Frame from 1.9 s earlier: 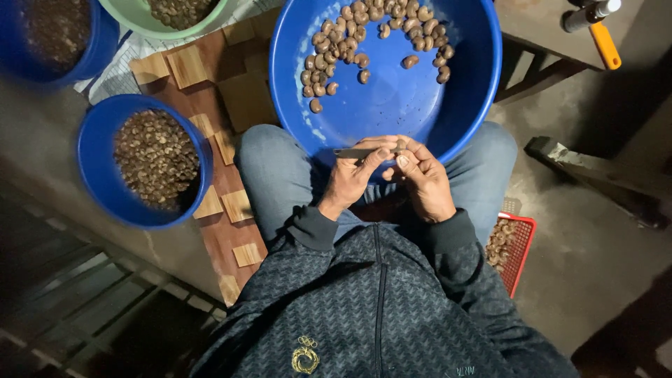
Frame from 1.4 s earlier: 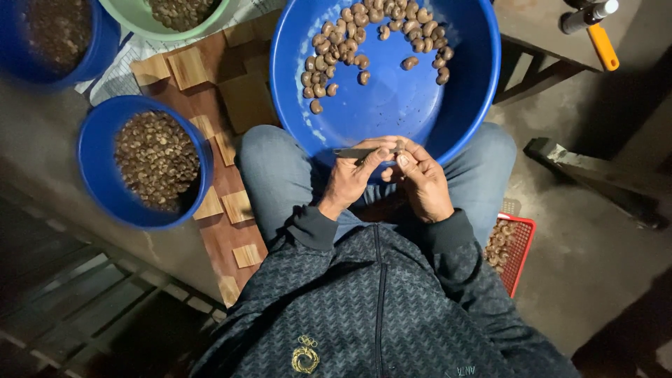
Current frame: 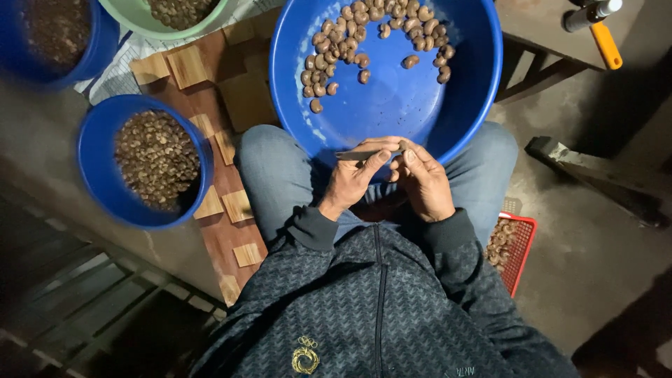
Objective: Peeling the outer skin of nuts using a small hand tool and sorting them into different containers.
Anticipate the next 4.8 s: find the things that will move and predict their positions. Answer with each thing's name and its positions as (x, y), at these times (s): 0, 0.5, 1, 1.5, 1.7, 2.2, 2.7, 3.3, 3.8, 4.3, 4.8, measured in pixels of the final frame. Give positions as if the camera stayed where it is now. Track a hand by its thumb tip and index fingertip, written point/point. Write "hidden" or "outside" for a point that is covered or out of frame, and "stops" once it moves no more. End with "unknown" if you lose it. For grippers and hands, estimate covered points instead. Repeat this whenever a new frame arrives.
small metal peeling knife: (361, 155) (363, 153) (364, 151) (365, 152) (366, 152) (367, 152) (364, 149) (361, 152) (358, 154) (356, 156) (349, 142)
brown cashew nut: (402, 148) (403, 147) (404, 146) (404, 146) (404, 146) (402, 147) (400, 149) (400, 150) (401, 151) (395, 155) (498, 153)
left hand: (385, 154)/(395, 147) (385, 152)/(397, 145) (381, 151)/(394, 146) (383, 151)/(394, 148) (384, 154)/(393, 150) (392, 156)/(398, 151) (379, 147)/(391, 143) (382, 151)/(390, 144) (384, 152)/(392, 144) (387, 151)/(395, 148) (358, 132)/(368, 135)
right hand: (410, 153)/(400, 139) (411, 150)/(400, 142) (411, 152)/(399, 143) (412, 150)/(399, 144) (411, 149)/(399, 144) (408, 150)/(397, 145) (400, 155)/(396, 141) (401, 155)/(395, 146) (403, 153)/(399, 155) (397, 158)/(389, 150) (505, 151)/(517, 131)

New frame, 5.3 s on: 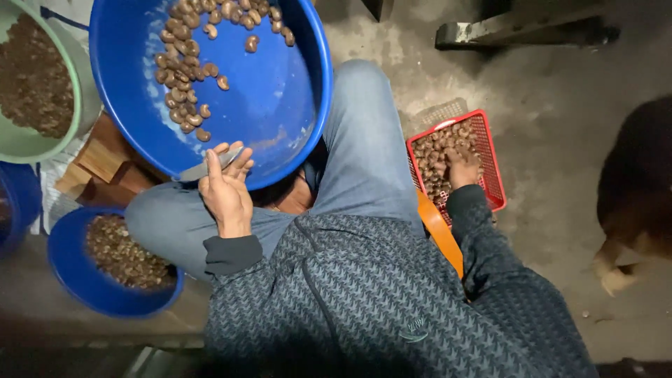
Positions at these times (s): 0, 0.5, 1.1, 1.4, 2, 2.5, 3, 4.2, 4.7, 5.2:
small metal peeling knife: (208, 167) (195, 178) (156, 173) (147, 170) (172, 186) (186, 194) (189, 192) (192, 189) stops
brown cashew nut: (223, 83) (223, 83) (230, 102) (235, 113) (244, 136) (249, 147) (258, 146) stops
left hand: (205, 151)/(225, 147) (208, 161)/(212, 152) (159, 160)/(166, 142) (152, 155)/(158, 140) (182, 170)/(188, 156) (199, 181)/(204, 169) (201, 179)/(203, 169) (200, 179)/(205, 168) (207, 179)/(208, 169) (209, 179)/(214, 168)
right hand: (438, 148)/(449, 149) (362, 63)/(358, 44) (173, 94)/(153, 79) (170, 89)/(156, 79) (222, 148)/(217, 143) (231, 164)/(229, 158) (237, 160)/(234, 159) (238, 167)/(236, 151) stops

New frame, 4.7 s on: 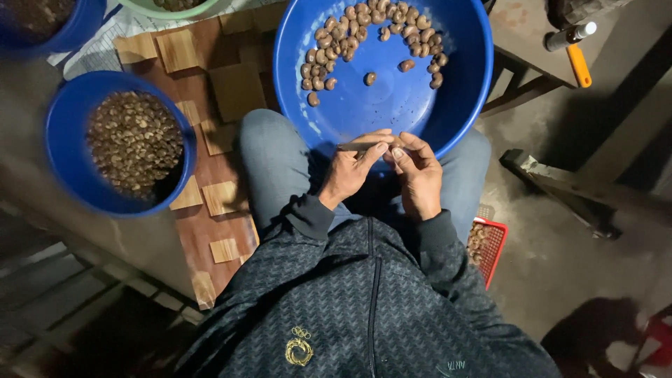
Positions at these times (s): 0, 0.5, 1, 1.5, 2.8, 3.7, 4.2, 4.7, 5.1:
brown cashew nut: (395, 147) (398, 145) (398, 149) (398, 149) (394, 149) (394, 163) (399, 153) (512, 176) hidden
left hand: (384, 146)/(391, 139) (385, 147)/(393, 142) (386, 148)/(393, 142) (383, 147)/(392, 142) (383, 148)/(390, 144) (379, 163)/(387, 155) (392, 157)/(397, 151) (382, 140)/(390, 138) (389, 136)/(394, 132)
right hand: (397, 152)/(403, 137) (394, 155)/(409, 136) (390, 157)/(410, 134) (390, 156)/(411, 132) (397, 154)/(400, 140) (389, 170)/(395, 152) (390, 155)/(398, 149) (497, 174)/(508, 176) (492, 260)/(491, 257)

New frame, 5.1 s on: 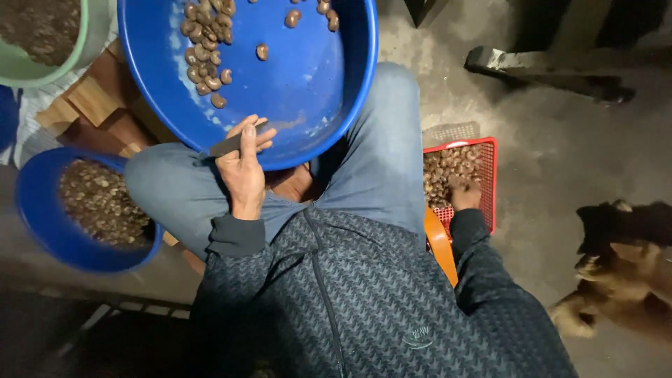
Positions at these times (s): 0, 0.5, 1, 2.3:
small metal peeling knife: (235, 142) (281, 149) hidden outside
left hand: (248, 129)/(256, 120) (299, 129)/(307, 117) (297, 140)/(299, 118) (162, 186)/(129, 171)
right hand: (460, 186)/(460, 183) (457, 135)/(453, 136) (312, 169)/(308, 164) outside

